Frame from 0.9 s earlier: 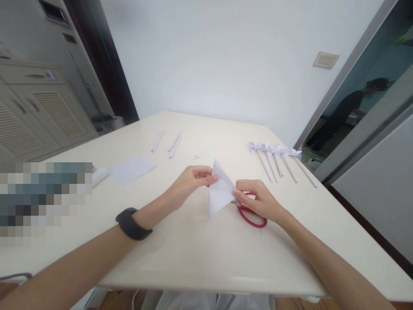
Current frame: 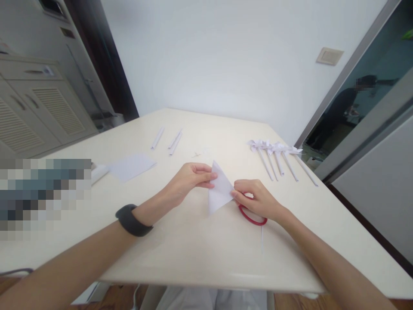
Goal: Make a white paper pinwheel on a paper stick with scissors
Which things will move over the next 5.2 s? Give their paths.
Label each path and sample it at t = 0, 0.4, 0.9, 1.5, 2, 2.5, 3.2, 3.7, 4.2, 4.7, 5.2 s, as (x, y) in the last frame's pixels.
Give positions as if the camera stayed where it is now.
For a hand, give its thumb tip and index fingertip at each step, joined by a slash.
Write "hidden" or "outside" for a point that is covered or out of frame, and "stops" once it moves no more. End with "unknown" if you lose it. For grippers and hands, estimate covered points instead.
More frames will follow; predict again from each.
white folded paper triangle: (219, 189) (219, 190) (218, 191) (218, 193) (218, 194) (224, 182) (228, 178) (228, 177) (231, 173) stops
left hand: (218, 175)/(217, 176) (219, 177)/(218, 172) (217, 171)/(214, 173) (215, 167)/(215, 171) (214, 166)/(212, 170) (225, 188)/(230, 183) (222, 187)/(220, 186) (222, 185)/(218, 186) (222, 185)/(219, 185) (223, 188)/(219, 188) (223, 190)/(219, 190)
right hand: (233, 193)/(245, 205) (233, 193)/(244, 205) (234, 193)/(244, 204) (233, 194)/(243, 206) (232, 195)/(243, 206) (237, 186)/(246, 202) (241, 182)/(249, 198) (242, 181)/(249, 197) (245, 178)/(253, 194) stops

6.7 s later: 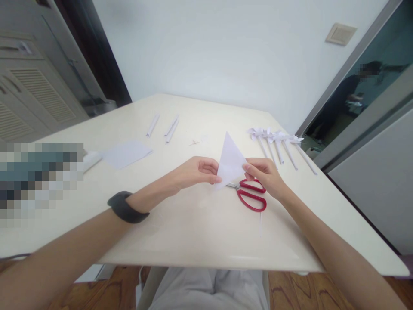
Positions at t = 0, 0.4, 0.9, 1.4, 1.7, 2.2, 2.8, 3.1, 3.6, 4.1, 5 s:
white folded paper triangle: (230, 163) (231, 161) (229, 164) (223, 173) (220, 176) (220, 176) (222, 190) (221, 191) (221, 192) (219, 199) (228, 190)
left hand: (224, 181)/(223, 177) (221, 176)/(218, 173) (222, 175)/(221, 173) (222, 174)/(225, 173) (221, 174)/(217, 179) (222, 174)/(221, 178) (225, 184)/(220, 188) (225, 181)/(216, 186) (225, 178)/(215, 183) (224, 172)/(223, 178) (227, 183)/(220, 188)
right hand: (245, 165)/(253, 181) (245, 165)/(252, 181) (242, 168)/(251, 184) (238, 175)/(246, 189) (236, 177)/(244, 190) (236, 177)/(244, 190) (231, 185)/(240, 195) (230, 187)/(240, 197) (230, 189)/(244, 196) (227, 195)/(244, 198) (233, 177)/(242, 191)

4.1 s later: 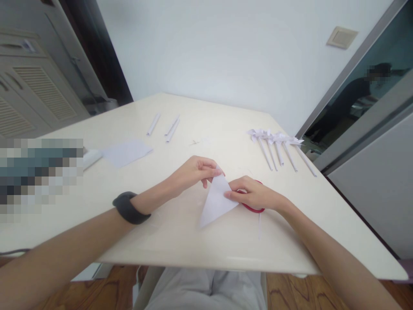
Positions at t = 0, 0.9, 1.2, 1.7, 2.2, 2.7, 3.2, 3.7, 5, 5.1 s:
white folded paper triangle: (217, 200) (227, 190) (230, 203) (219, 201) (217, 198) (221, 204) (243, 186) (258, 179) (215, 199) (215, 203)
left hand: (224, 173)/(223, 178) (226, 184)/(219, 189) (230, 192)/(221, 198) (226, 186)/(212, 190) (225, 183)/(211, 187) (229, 188)/(221, 196) (223, 182)/(216, 193) (216, 171)/(215, 183) (224, 187)/(218, 191) (222, 192)/(217, 195)
right hand: (226, 196)/(243, 199) (233, 178)/(241, 191) (227, 188)/(230, 198) (243, 179)/(255, 190) (241, 166)/(248, 183) (227, 184)/(231, 196) (248, 167)/(261, 179) (262, 158)/(271, 172) (253, 162)/(253, 172) (242, 172)/(241, 175)

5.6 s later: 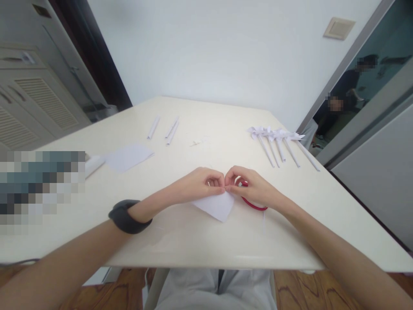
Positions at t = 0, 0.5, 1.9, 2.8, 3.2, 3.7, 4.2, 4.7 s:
white folded paper triangle: (217, 204) (221, 201) (235, 196) (241, 193) (251, 179) (244, 190) (238, 189) (218, 158)
left hand: (224, 190)/(222, 195) (226, 187)/(225, 192) (233, 196)/(219, 199) (235, 196)/(221, 202) (228, 205)/(215, 208) (230, 209)/(222, 208) (236, 214)/(237, 215) (230, 181)/(226, 188)
right hand: (228, 188)/(227, 187) (229, 187)/(228, 189) (244, 173)/(245, 176) (241, 176)/(246, 178) (253, 161)/(258, 165) (241, 175)/(244, 178) (230, 174)/(237, 178) (249, 183)/(246, 180)

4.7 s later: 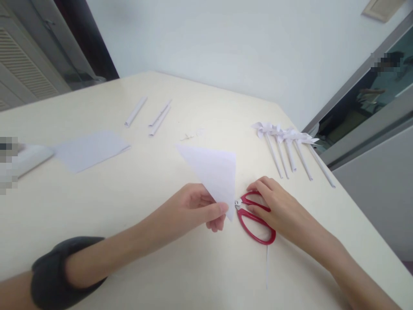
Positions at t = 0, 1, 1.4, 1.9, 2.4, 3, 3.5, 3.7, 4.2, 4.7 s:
white folded paper triangle: (215, 172) (179, 165) (182, 171) (183, 175) (179, 180) (179, 178) (178, 179) (179, 178) (175, 183) (174, 182)
red-handled scissors: (239, 205) (241, 196) (248, 225) (245, 232) (246, 234) (243, 229) (241, 228) (241, 229) stops
left hand: (229, 212)/(223, 226) (214, 195)/(211, 209) (216, 200)/(217, 211) (222, 204)/(225, 216) (220, 207)/(223, 219) (221, 207)/(225, 218) (222, 205)/(224, 219) (223, 208)/(224, 220) stops
right hand: (253, 203)/(249, 197) (251, 216)/(246, 212) (257, 228)/(239, 237) (244, 247)/(232, 251) (251, 231)/(231, 249) (239, 235)/(240, 245) (235, 237)/(242, 245) (234, 240)/(241, 246) (231, 244)/(237, 251) (230, 240)/(240, 249)

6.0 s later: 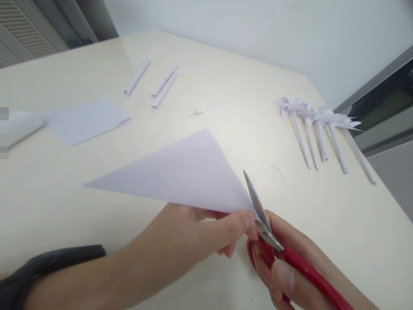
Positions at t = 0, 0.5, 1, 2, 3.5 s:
white folded paper triangle: (184, 176) (187, 177) (181, 178) (182, 181) (192, 183)
left hand: (247, 217)/(255, 241) (250, 221)/(254, 245) (235, 198)/(211, 243) (238, 200)/(212, 243) (243, 208)/(216, 252)

